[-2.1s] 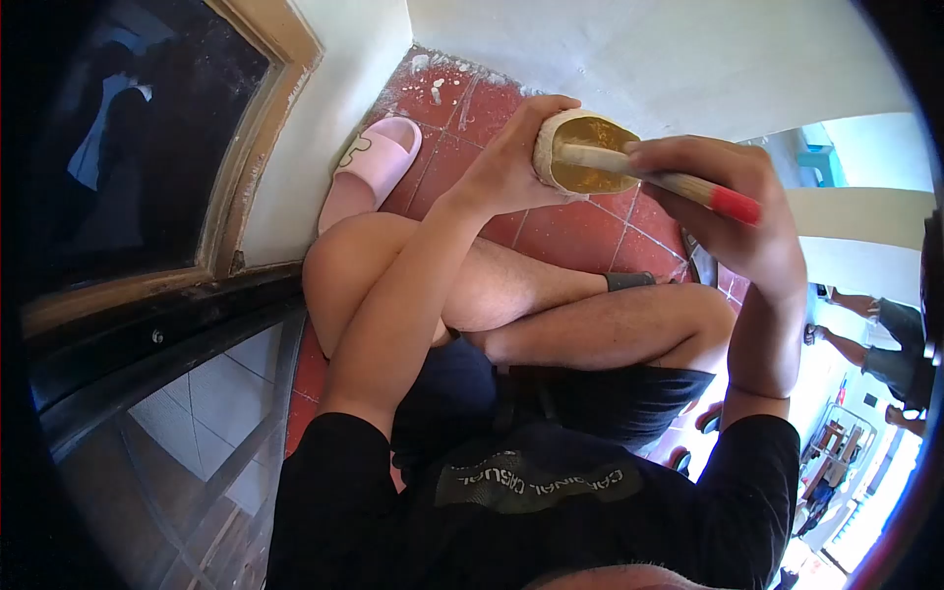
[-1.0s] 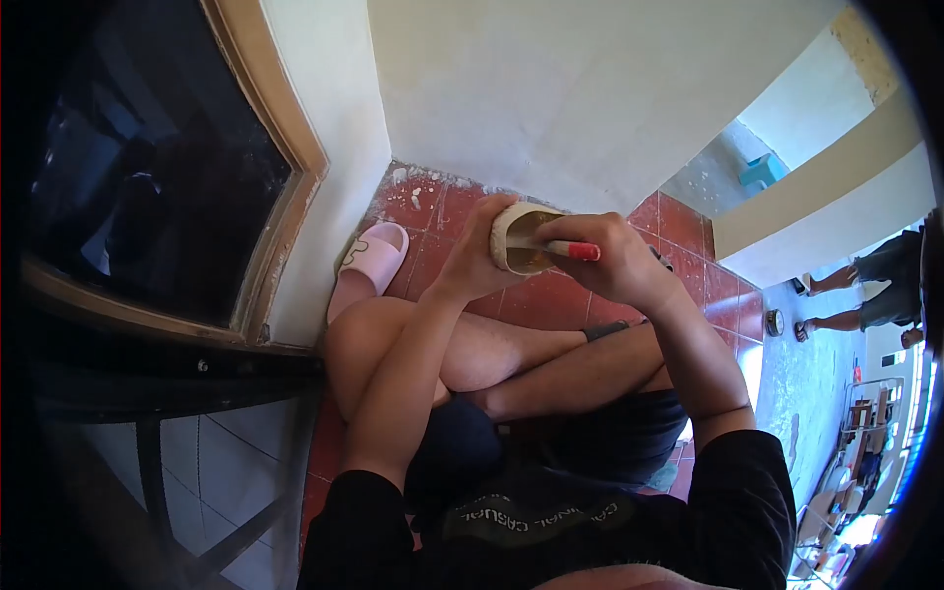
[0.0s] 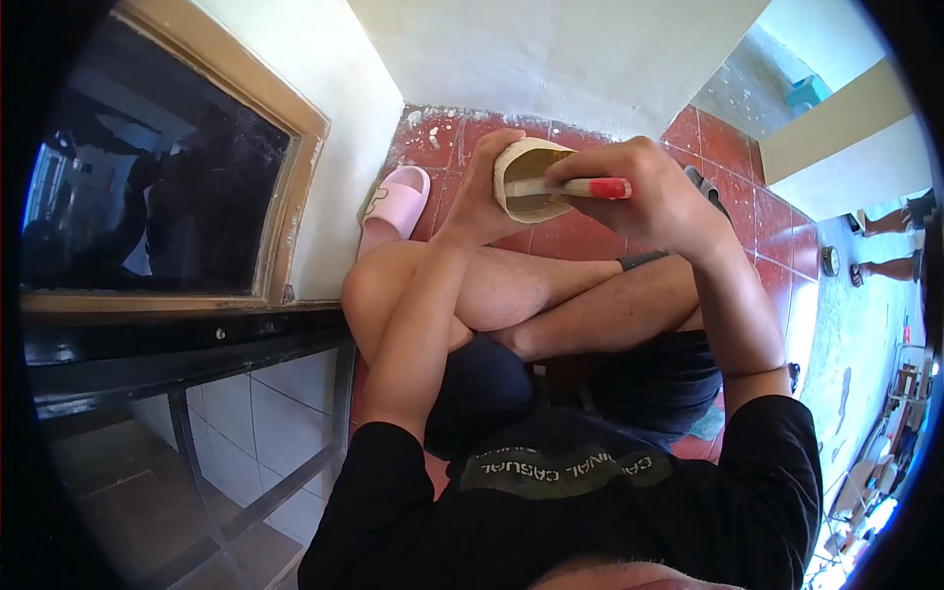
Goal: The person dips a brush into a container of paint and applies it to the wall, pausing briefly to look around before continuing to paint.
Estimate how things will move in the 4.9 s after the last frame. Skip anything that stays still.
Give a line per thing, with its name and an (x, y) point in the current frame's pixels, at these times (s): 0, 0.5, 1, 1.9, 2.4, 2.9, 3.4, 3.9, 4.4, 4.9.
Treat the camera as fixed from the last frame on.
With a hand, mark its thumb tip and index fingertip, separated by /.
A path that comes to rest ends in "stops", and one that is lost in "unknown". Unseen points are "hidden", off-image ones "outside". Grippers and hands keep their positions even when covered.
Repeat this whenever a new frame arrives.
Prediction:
paint-covered plastic cup: (534, 180) (532, 196) (561, 229) (596, 257) (607, 171) (572, 141) (519, 113) (516, 115) (513, 110) (490, 96)
paintbrush with red-tipped handle: (563, 186) (609, 221) (715, 327) (807, 331) (724, 179) (634, 115) (565, 85) (581, 100) (581, 105) (549, 31)
left hand: (556, 216)/(520, 137) (547, 243)/(513, 150) (565, 293)/(556, 163) (605, 363)/(571, 167) (617, 238)/(596, 114) (569, 182)/(564, 107) (533, 148)/(516, 87) (532, 147)/(512, 87) (525, 143)/(505, 86) (506, 121)/(487, 86)
right hand: (578, 196)/(560, 177) (608, 243)/(608, 211) (708, 346)/(723, 304) (826, 362)/(843, 299) (726, 190)/(729, 156) (638, 135)/(637, 108) (569, 98)/(574, 77) (574, 103)/(594, 87) (570, 117)/(581, 94) (553, 41)/(541, 17)

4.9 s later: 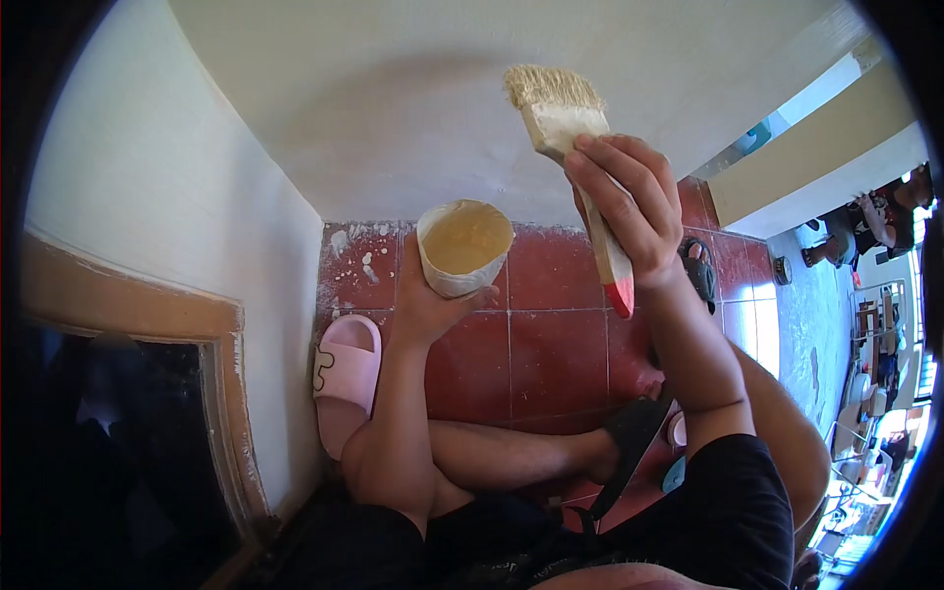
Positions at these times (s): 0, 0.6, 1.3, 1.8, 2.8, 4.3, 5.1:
paint-covered plastic cup: (463, 248) (438, 238) (406, 234) (397, 240) (359, 238) (361, 243) (368, 244)
paintbrush with red-tipped handle: (584, 174) (530, 179) (522, 170) (549, 128) (508, 195) (475, 239) (482, 243)
left hand: (499, 294)/(451, 225) (479, 275)/(417, 218) (452, 260)/(383, 217) (443, 264)/(372, 224) (415, 262)/(340, 222) (410, 269)/(340, 231) (416, 273)/(347, 229)
right hand: (582, 186)/(579, 155) (528, 194)/(517, 175) (520, 181)/(514, 174) (558, 134)/(534, 115) (507, 209)/(500, 197) (483, 246)/(470, 239) (487, 247)/(476, 237)

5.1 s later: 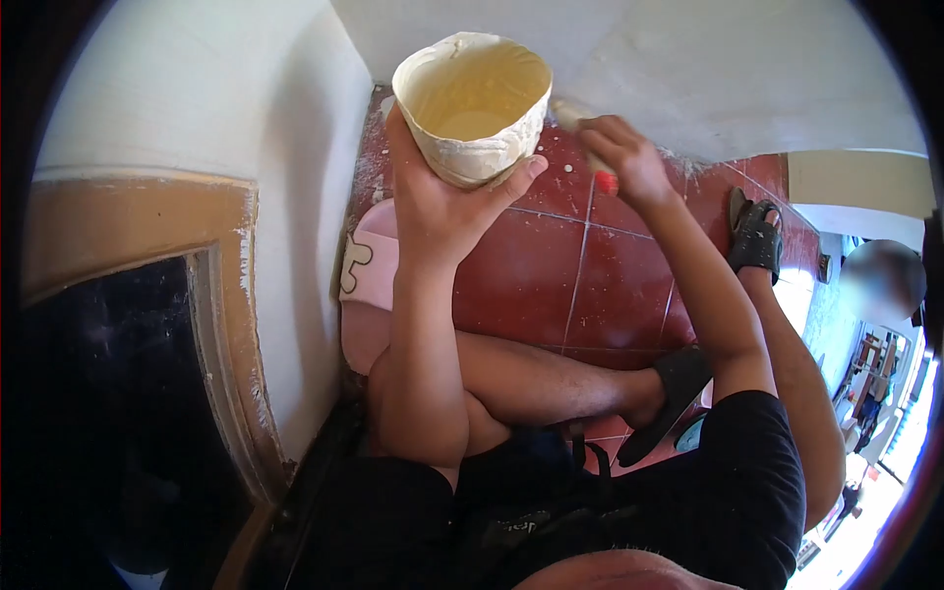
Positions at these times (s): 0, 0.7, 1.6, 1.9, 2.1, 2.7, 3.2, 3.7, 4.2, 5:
paint-covered plastic cup: (472, 109) (473, 109) (483, 114) (492, 111) (495, 113) (504, 119) (501, 124) (510, 124) (516, 126) (508, 123)
paintbrush with red-tipped handle: (586, 142) (677, 91) (582, 130) (585, 142) (592, 142) (830, 81) (701, 111) (712, 68) hidden hidden
left hand: (543, 165)/(436, 84) (544, 164)/(431, 75) (540, 172)/(424, 80) (550, 172)/(434, 73) (546, 172)/(434, 77) (557, 179)/(450, 81) (546, 181)/(448, 88) (556, 183)/(456, 86) (566, 187)/(468, 82) (551, 179)/(453, 83)
right hand: (590, 147)/(582, 132) (669, 105)/(663, 89) (587, 147)/(579, 132) (590, 157)/(582, 145) (594, 150)/(591, 140) (810, 64)/(828, 56) (694, 128)/(692, 106) (702, 90)/(696, 64) unknown

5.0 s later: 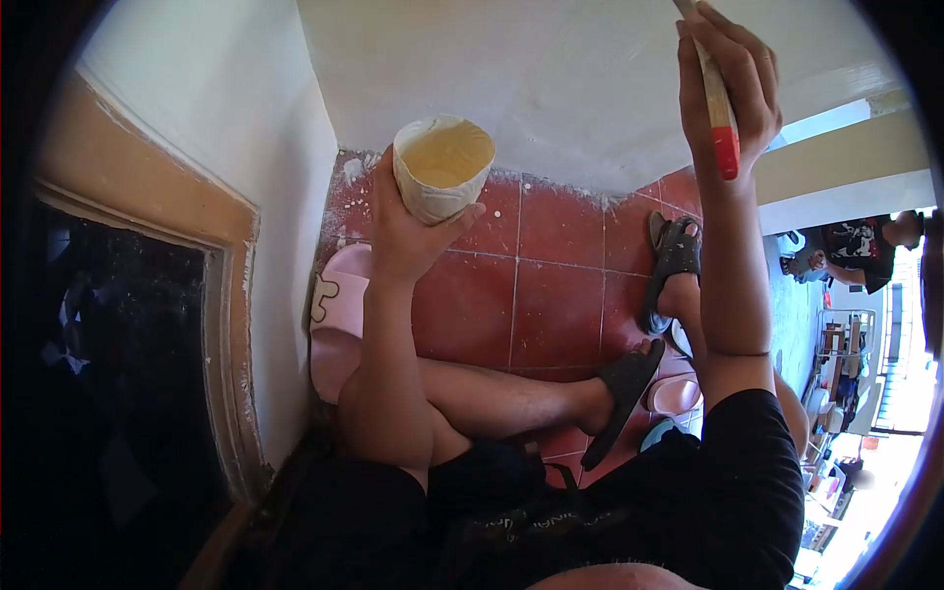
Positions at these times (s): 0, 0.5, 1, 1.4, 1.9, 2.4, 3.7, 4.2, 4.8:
paint-covered plastic cup: (443, 170) (424, 164) (431, 167) (426, 168) (436, 170) (437, 170) (442, 173) stops
paintbrush with red-tipped handle: (705, 62) (494, 199) (593, 114) (492, 207) (500, 179) (505, 190) (712, 67) (542, 143) (593, 131)
right hand: (687, 34)/(690, 23) (499, 210)/(483, 196) (580, 123)/(577, 103) (492, 216)/(486, 204) (500, 192)/(491, 181) (502, 199)/(496, 188) (680, 47)/(682, 29) (545, 153)/(532, 138) (588, 144)/(581, 127)

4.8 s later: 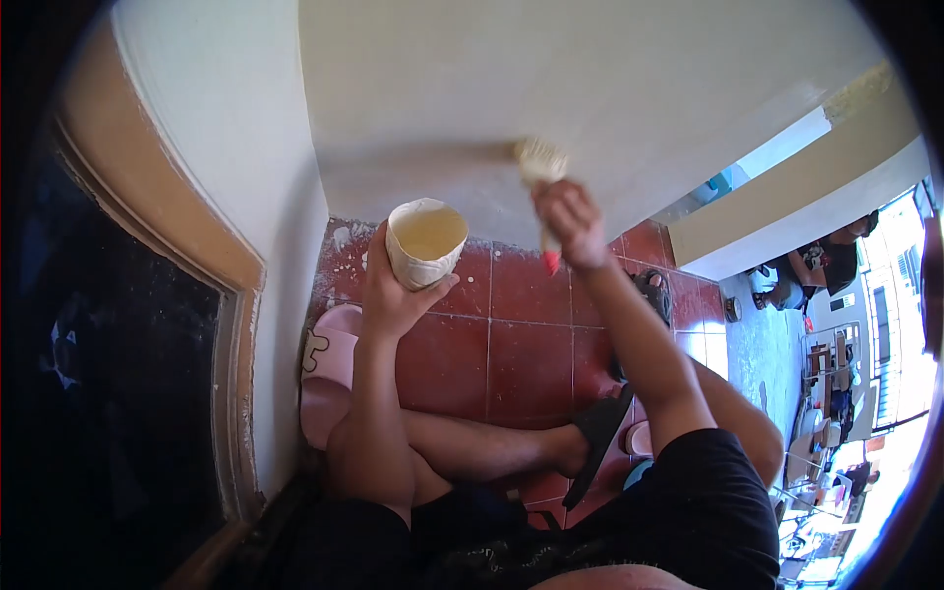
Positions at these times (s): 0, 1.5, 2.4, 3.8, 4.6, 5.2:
paint-covered plastic cup: (425, 243) (412, 237) (425, 240) (519, 343) (481, 349) (460, 257)
paintbrush with red-tipped handle: (546, 201) (505, 211) (499, 209) (706, 334) (699, 358) (714, 344)
left hand: (452, 278)/(397, 220) (443, 271)/(383, 216) (455, 276)/(403, 216) (531, 373)/(510, 318) (502, 377)/(464, 334) (492, 276)/(427, 229)
right hand: (542, 211)/(535, 198) (501, 226)/(490, 210) (506, 221)/(494, 208) (701, 345)/(697, 334) (690, 381)/(687, 366) (709, 359)/(702, 330)

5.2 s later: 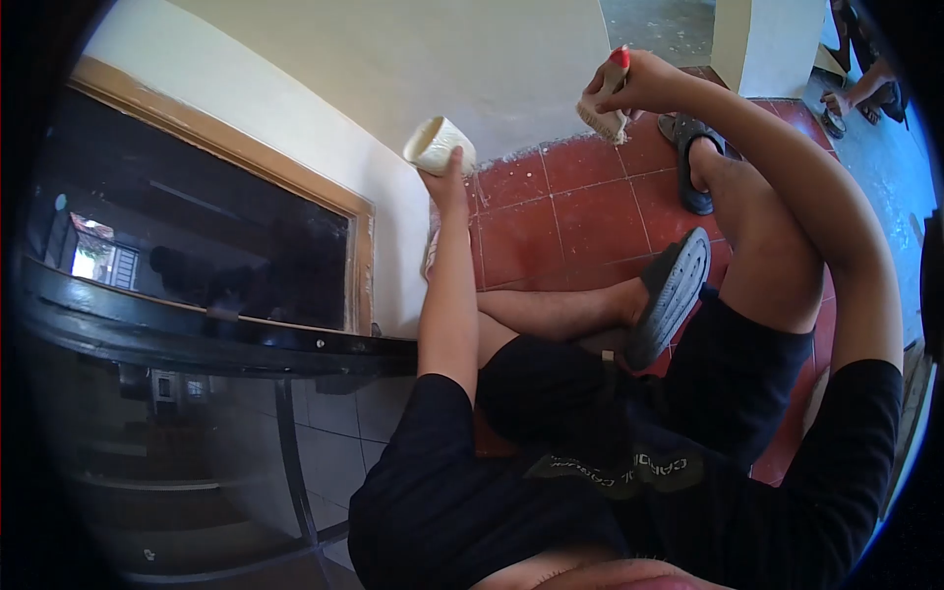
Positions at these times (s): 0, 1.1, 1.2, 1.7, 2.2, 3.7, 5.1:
paintbrush with red-tipped handle: (608, 94) (516, 160) (516, 159) (499, 139) (466, 84) (490, 135) (494, 148)
left hand: (456, 147)/(421, 144) (449, 162)/(422, 159) (449, 162)/(425, 160) (452, 164)/(428, 155) stops
right hand: (597, 105)/(593, 92) (509, 160)/(513, 159) (508, 159)/(512, 158) (492, 140)/(495, 139) (454, 79)/(462, 79) (482, 139)/(487, 138) (486, 151)/(492, 150)

